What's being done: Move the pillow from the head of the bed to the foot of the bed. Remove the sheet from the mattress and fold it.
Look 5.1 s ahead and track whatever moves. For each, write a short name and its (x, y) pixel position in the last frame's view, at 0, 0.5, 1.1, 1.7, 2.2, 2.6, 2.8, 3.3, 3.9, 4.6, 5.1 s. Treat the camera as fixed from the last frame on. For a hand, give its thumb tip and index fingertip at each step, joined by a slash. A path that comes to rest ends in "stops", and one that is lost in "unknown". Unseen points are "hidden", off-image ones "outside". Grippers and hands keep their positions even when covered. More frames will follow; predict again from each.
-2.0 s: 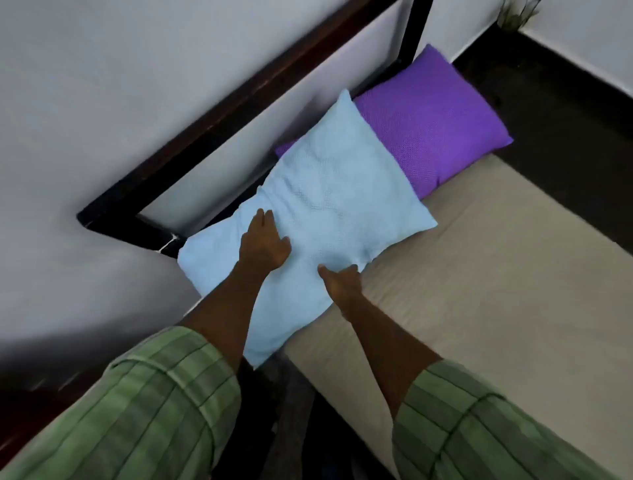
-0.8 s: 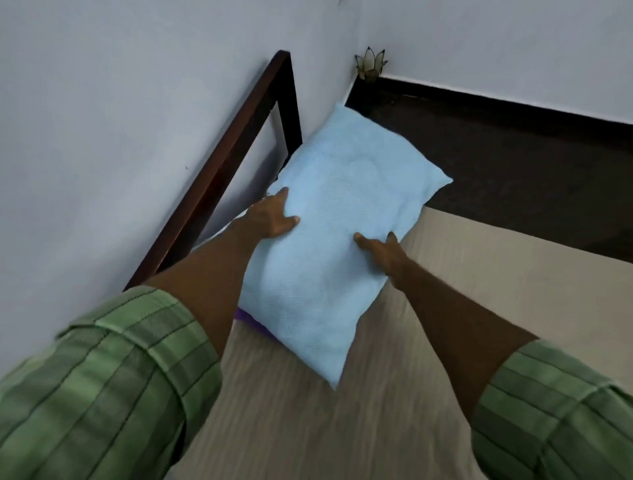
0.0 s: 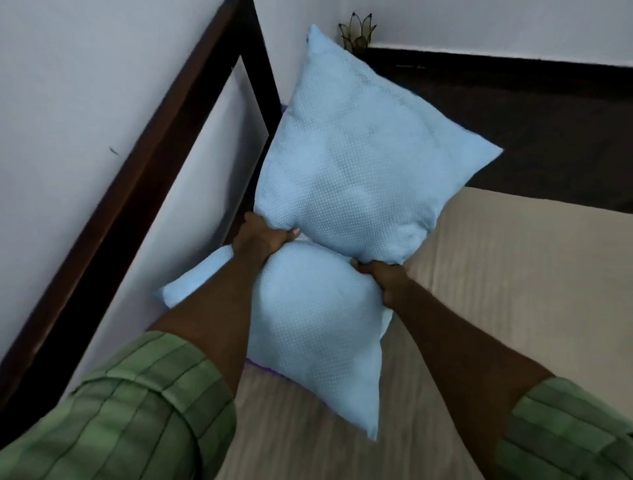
light blue pillow: (331, 242) (471, 386) hidden hidden hidden outside outside outside outside hidden hidden
purple dotted pillow: (272, 372) outside hidden hidden hidden outside outside outside outside hidden hidden
left hand: (307, 231)/(260, 220) (435, 416)/(374, 357) unknown
right hand: (348, 261)/(358, 256) (555, 441)/(550, 368) unknown

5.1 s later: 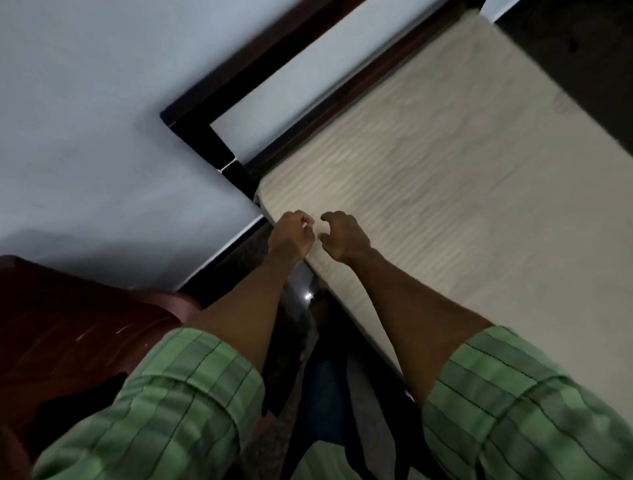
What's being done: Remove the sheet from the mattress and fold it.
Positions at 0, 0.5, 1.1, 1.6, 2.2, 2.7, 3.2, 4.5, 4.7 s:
beige striped bed sheet: (494, 208) (494, 208) (440, 224) (459, 220) (476, 222) (514, 224) (514, 224) (446, 208) (444, 204)
left hand: (307, 226)/(314, 225) (286, 239)/(287, 230) (311, 222)/(310, 229) (327, 224)/(319, 237) (353, 196)/(351, 183) (436, 167)/(439, 164) (468, 104)/(471, 103) (475, 94)/(478, 87) (476, 95)/(486, 80)
right hand: (320, 234)/(325, 216) (298, 252)/(311, 236) (303, 243)/(314, 243) (347, 200)/(345, 215) (366, 221)/(370, 218) (443, 174)/(446, 173) (474, 102)/(488, 95) (491, 102)/(492, 105) (507, 102)/(519, 90)

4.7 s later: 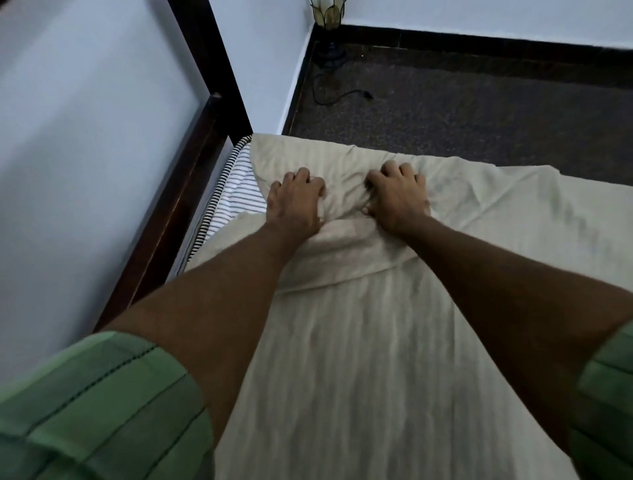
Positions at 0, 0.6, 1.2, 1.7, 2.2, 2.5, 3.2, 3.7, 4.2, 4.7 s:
beige striped bed sheet: (386, 317) (382, 345) (572, 389) stops
left hand: (322, 218)/(320, 194) (315, 221)/(314, 212) (391, 304)/(382, 290) outside unknown
right hand: (367, 204)/(370, 182) (344, 232)/(344, 247) (405, 289)/(411, 277) outside unknown

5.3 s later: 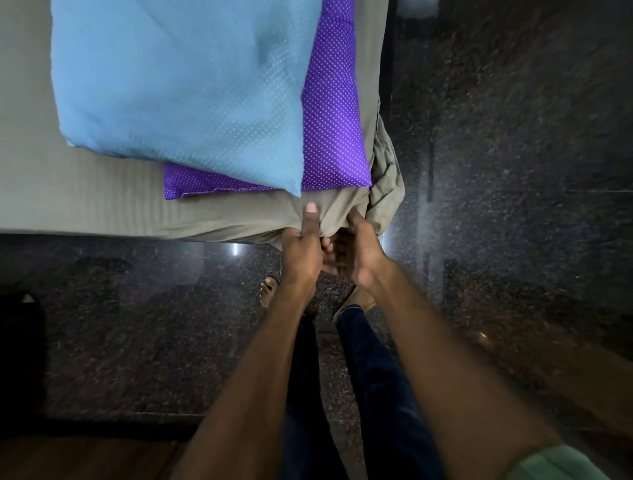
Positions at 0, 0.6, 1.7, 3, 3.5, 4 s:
beige striped bed sheet: (59, 183) (39, 164) outside outside stops
left hand: (310, 206)/(323, 231) (299, 208)/(310, 210) (316, 236)/(330, 238) outside outside outside
right hand: (349, 205)/(324, 236) (360, 204)/(344, 218) (346, 214)/(349, 217) outside outside outside

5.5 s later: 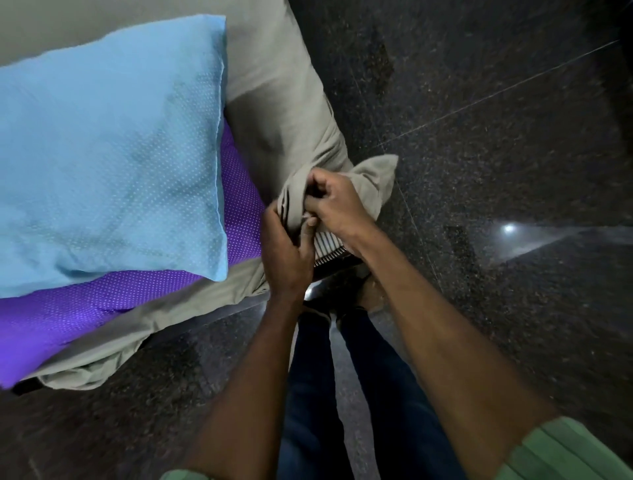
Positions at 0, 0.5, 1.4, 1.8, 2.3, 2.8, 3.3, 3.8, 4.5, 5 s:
beige striped bed sheet: (277, 99) (272, 102) outside stops
left hand: (310, 217)/(289, 207) (319, 240)/(310, 244) (314, 268)/(315, 278) (224, 371)/(230, 388) outside outside outside outside outside outside
right hand: (306, 202)/(298, 196) (331, 194)/(314, 172) (330, 255)/(340, 255) (259, 361)/(274, 346) outside outside outside outside outside outside

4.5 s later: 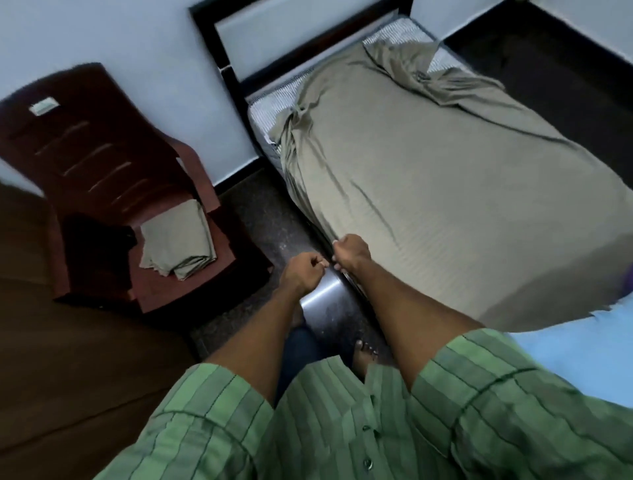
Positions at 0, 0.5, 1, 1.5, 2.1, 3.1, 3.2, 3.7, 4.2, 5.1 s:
beige striped bed sheet: (455, 193) (455, 193) (416, 229) (450, 223) (435, 243) (448, 234) (459, 233) (463, 256) (452, 322) (442, 350)
left hand: (321, 264)/(326, 270) (319, 218)/(317, 229) (327, 209)/(325, 225) (369, 197)/(360, 214) (388, 250)/(369, 270) (438, 324)/(433, 342) (444, 327)/(442, 338) (523, 457)/(518, 467) outside outside
right hand: (335, 244)/(336, 256) (332, 225)/(328, 238) (341, 236)/(331, 238) (382, 219)/(367, 221) (381, 272)/(379, 270) (446, 346)/(429, 341) (454, 382)/(437, 377) (530, 475)/(507, 473) outside outside

